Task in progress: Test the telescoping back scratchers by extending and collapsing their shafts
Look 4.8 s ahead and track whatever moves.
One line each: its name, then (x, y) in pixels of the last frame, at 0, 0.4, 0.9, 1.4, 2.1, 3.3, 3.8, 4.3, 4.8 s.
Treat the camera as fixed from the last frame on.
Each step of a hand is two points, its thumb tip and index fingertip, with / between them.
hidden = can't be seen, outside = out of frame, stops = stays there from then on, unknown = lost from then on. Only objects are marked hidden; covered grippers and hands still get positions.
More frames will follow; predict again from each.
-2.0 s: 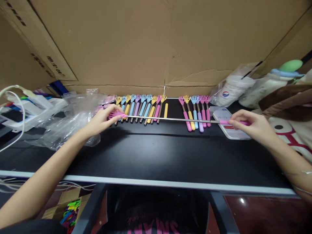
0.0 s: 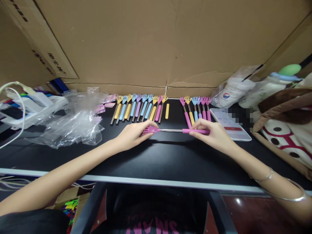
pink telescoping back scratcher: (176, 131) (174, 130) (175, 130) (175, 123) (175, 116) (178, 111) (180, 113) (174, 106) (171, 111)
left hand: (152, 134)/(155, 129) (152, 130)/(153, 125) (155, 131)/(155, 129) (138, 125)/(144, 119) (102, 114)/(106, 110) (96, 106)/(96, 101) (91, 103)/(89, 96) (86, 96)/(78, 88) (89, 102)/(82, 95)
right hand: (190, 133)/(193, 131) (190, 133)/(189, 130) (191, 134)/(188, 130) (211, 128)/(206, 122) (251, 124)/(244, 120) (263, 120)/(269, 116) (268, 118)/(274, 115) (262, 108)/(267, 107) (253, 113)/(258, 108)

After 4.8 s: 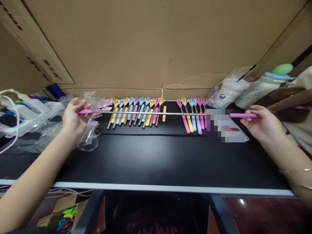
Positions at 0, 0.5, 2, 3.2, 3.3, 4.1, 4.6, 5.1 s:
pink telescoping back scratcher: (167, 113) (168, 114) (172, 121) (175, 135) (175, 135) (174, 134) (178, 134) (179, 126)
left hand: (85, 107)/(77, 100) (92, 108)/(86, 101) (121, 122)/(122, 110) (145, 139)/(149, 132) (145, 139)/(149, 132) (151, 134)/(153, 129) (164, 134)/(158, 134) (140, 127)/(136, 128)
right hand: (248, 113)/(253, 108) (243, 113)/(244, 109) (223, 123)/(219, 120) (198, 137)/(191, 136) (198, 137)/(191, 135) (181, 138)/(180, 136) (174, 135)/(178, 135) (202, 128)/(208, 129)

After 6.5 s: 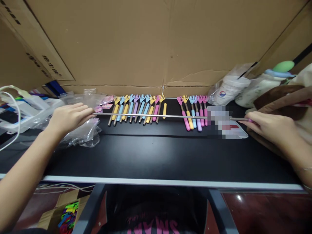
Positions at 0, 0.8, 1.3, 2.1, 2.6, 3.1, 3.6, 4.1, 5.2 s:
pink telescoping back scratcher: (173, 116) (177, 114) (180, 116) (180, 122) (175, 119) (171, 122) (173, 129) (175, 124) (182, 121)
left hand: (94, 114)/(88, 115) (117, 112)/(112, 113) (117, 115)/(113, 113) (135, 122)/(126, 123) (128, 119)/(124, 116) (135, 121)/(127, 121) (148, 129)/(143, 127) (144, 125)/(141, 118) (159, 124)/(153, 115)
right hand: (244, 122)/(251, 123) (226, 116)/(232, 118) (232, 119)/(240, 122) (213, 124)/(219, 126) (221, 123)/(229, 125) (216, 125)/(222, 126) (203, 129)/(207, 131) (201, 129)/(210, 130) (189, 122)/(191, 123)

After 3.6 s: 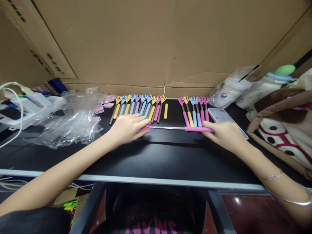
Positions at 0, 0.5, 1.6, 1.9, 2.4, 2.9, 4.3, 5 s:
pink telescoping back scratcher: (174, 129) (176, 124) (183, 121) (179, 128) (179, 130) (179, 116) hidden (173, 113)
left hand: (150, 129)/(144, 126) (146, 124)/(142, 118) (160, 123)/(155, 115) (162, 128)/(160, 125) (160, 129)/(156, 128) (146, 115)/(141, 116) unknown
right hand: (204, 130)/(208, 132) (202, 130)/(211, 131) (190, 122)/(191, 124) (180, 129)/(183, 129) (179, 131)/(182, 131) (203, 120)/(206, 123) unknown

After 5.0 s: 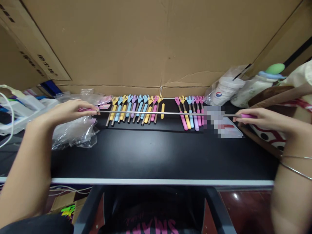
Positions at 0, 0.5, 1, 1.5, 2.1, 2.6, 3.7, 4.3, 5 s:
pink telescoping back scratcher: (170, 113) (169, 111) (173, 116) (171, 123) (164, 120) (169, 125) (183, 109) (179, 112) (171, 112)
left hand: (98, 114)/(97, 114) (100, 109)/(101, 108) (130, 118)/(131, 118) (142, 125)/(140, 123) (136, 121)/(134, 119) (151, 125)/(148, 124) (146, 127)/(151, 124) (148, 131)/(154, 128) (148, 131)/(155, 128)

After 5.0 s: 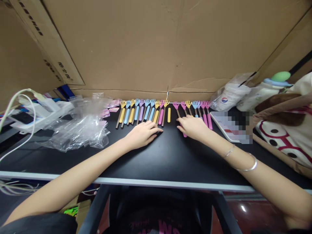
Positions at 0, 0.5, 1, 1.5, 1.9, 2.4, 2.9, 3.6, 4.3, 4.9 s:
pink telescoping back scratcher: (180, 117) (180, 113) (184, 113) (187, 115) stops
yellow-claw back scratcher with bare metal shaft: (164, 113) (164, 113) (164, 113) (164, 113) (164, 113) (165, 113) (169, 118) (178, 147) (155, 141) (149, 133)
yellow handle sleeve: (169, 115) (169, 115) (169, 115) (169, 115) (169, 115) (171, 118) (177, 120) (180, 122) (175, 127) (176, 129)
left hand: (156, 134)/(162, 131) (156, 135)/(162, 130) (156, 135)/(162, 130) (156, 135)/(162, 131) (158, 135)/(163, 130) (163, 127)/(166, 117) (167, 133)/(170, 123) (178, 156)/(181, 155) (168, 146)/(167, 142) (160, 134)/(159, 132)
right hand: (179, 126)/(179, 122) (179, 122)/(179, 115) (180, 121)/(183, 115) (178, 119)/(178, 113) (169, 127)/(168, 117) (174, 127)/(171, 122) (176, 125)/(178, 126) (176, 125)/(178, 125) (181, 133)/(179, 128) (180, 130)/(181, 129)

